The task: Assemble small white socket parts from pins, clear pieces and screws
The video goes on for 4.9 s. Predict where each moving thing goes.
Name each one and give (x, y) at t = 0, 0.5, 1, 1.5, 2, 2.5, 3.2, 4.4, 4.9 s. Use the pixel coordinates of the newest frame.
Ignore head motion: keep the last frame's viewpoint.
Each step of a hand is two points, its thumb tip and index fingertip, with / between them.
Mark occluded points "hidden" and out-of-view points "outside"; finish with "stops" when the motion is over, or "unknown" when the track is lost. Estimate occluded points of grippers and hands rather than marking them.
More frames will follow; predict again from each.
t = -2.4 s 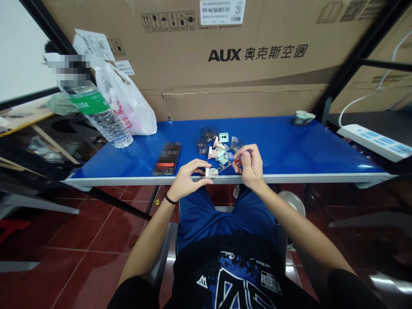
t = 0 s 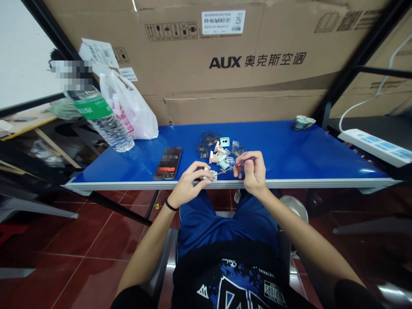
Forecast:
left hand: (210, 179)/(212, 180) (211, 180)/(213, 179) (211, 179)/(213, 179) (211, 180)/(213, 180) (211, 180)/(213, 180) (213, 184)/(214, 171) stops
right hand: (246, 162)/(243, 160) (246, 164)/(242, 163) (246, 164)/(241, 163) (247, 162)/(242, 162) (249, 160)/(245, 160) (243, 162)/(239, 162) (232, 166)/(228, 164) (231, 164)/(227, 155) (231, 166)/(227, 159)

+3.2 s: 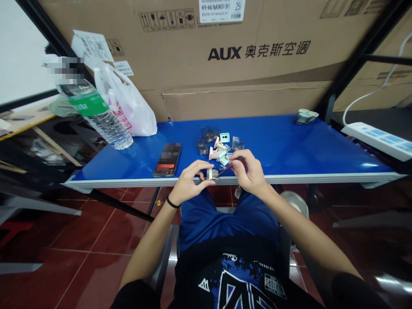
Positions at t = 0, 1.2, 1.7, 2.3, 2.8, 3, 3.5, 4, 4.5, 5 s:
small red-handled screwdriver: (230, 166) (230, 163) (228, 161) (230, 158) (230, 158) (230, 158) (230, 157) (230, 158) (252, 151) (259, 147)
left hand: (215, 182)/(214, 169) (215, 179)/(212, 168) (216, 180)/(213, 168) (216, 179)/(212, 168) (216, 179)/(212, 167) (215, 178)/(212, 166) (215, 179)/(212, 167) (215, 180)/(212, 167) (210, 176)/(208, 162) (213, 175)/(212, 163)
right hand: (232, 162)/(228, 160) (231, 160)/(226, 150) (231, 162)/(227, 155) (228, 157)/(231, 154) (234, 156)/(227, 145) (234, 160)/(228, 149) (232, 156)/(228, 145) (230, 158)/(226, 148) (259, 142)/(262, 128) (264, 137)/(264, 125)

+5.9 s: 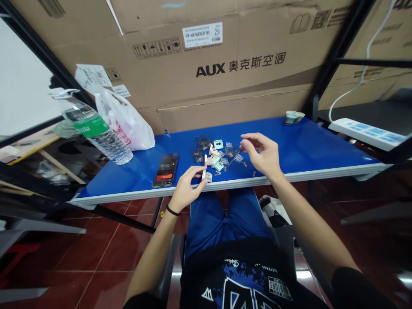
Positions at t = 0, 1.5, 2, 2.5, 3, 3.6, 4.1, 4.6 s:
left hand: (207, 180)/(208, 169) (208, 184)/(207, 173) stops
right hand: (244, 141)/(241, 138) (218, 178)/(219, 178) (217, 180)/(217, 180) (217, 182)/(211, 182) (218, 182)/(212, 181) (216, 183)/(211, 182) (218, 185)/(206, 183) (238, 158)/(231, 150)

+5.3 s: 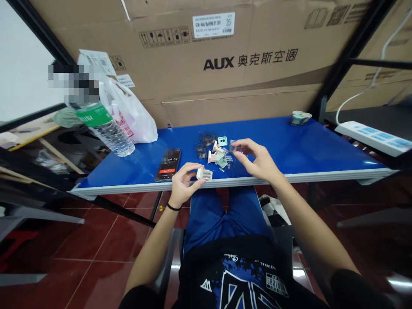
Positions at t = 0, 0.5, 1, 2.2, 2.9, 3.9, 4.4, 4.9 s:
small red-handled screwdriver: (233, 154) (227, 161) stops
left hand: (206, 180)/(202, 167) (202, 177)/(199, 164) (204, 177)/(202, 165) (209, 180)/(208, 168) (210, 180)/(208, 168) (209, 180)/(208, 168) (209, 180)/(209, 170) (209, 175)/(211, 169)
right hand: (236, 154)/(232, 147) (226, 158)/(230, 153) (226, 158)/(230, 154) (232, 154)/(239, 150) (231, 154)/(237, 150) (230, 158)/(237, 153) (229, 159)/(236, 154) (233, 155)/(240, 151)

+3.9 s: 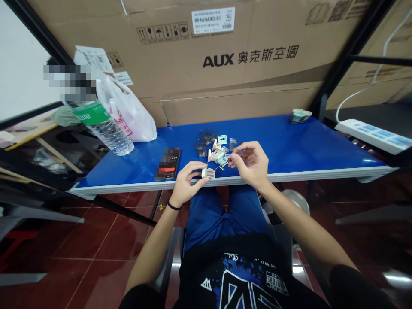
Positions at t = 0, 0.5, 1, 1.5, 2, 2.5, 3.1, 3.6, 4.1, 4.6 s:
small red-handled screwdriver: (228, 161) (228, 162) (230, 159) (230, 159) (231, 160) (230, 163) (229, 164) (228, 168) (227, 165) (245, 152)
left hand: (210, 179)/(208, 167) (210, 179)/(210, 169) (210, 173)/(212, 167) (210, 172)/(209, 166) (204, 169)/(205, 169) (199, 171)/(198, 168) (203, 172)/(203, 169) (201, 171)/(200, 168) (202, 171)/(195, 161) (209, 175)/(212, 161)
right hand: (230, 156)/(238, 152) (229, 158)/(236, 153) (233, 154)/(240, 150) (233, 153)/(241, 150) (234, 154)/(244, 151) (235, 159)/(245, 156) (234, 161)/(244, 158) (229, 165)/(242, 162) (230, 162)/(241, 160) (252, 146)/(263, 147)

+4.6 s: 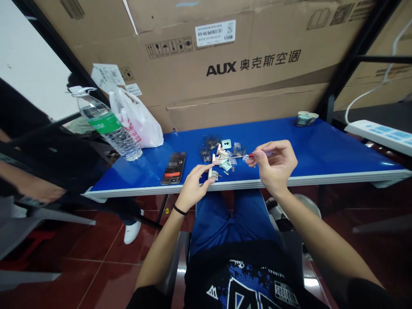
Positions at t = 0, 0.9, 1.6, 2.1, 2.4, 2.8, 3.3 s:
small red-handled screwdriver: (248, 157) (253, 146) (234, 163) (231, 166) (229, 167) (229, 166) (232, 162)
right hand: (254, 150)/(265, 152) (267, 138)/(261, 147) (243, 149)/(238, 160) (237, 152)/(233, 162) (236, 153)/(232, 163) (236, 153)/(233, 163) (239, 148)/(238, 159)

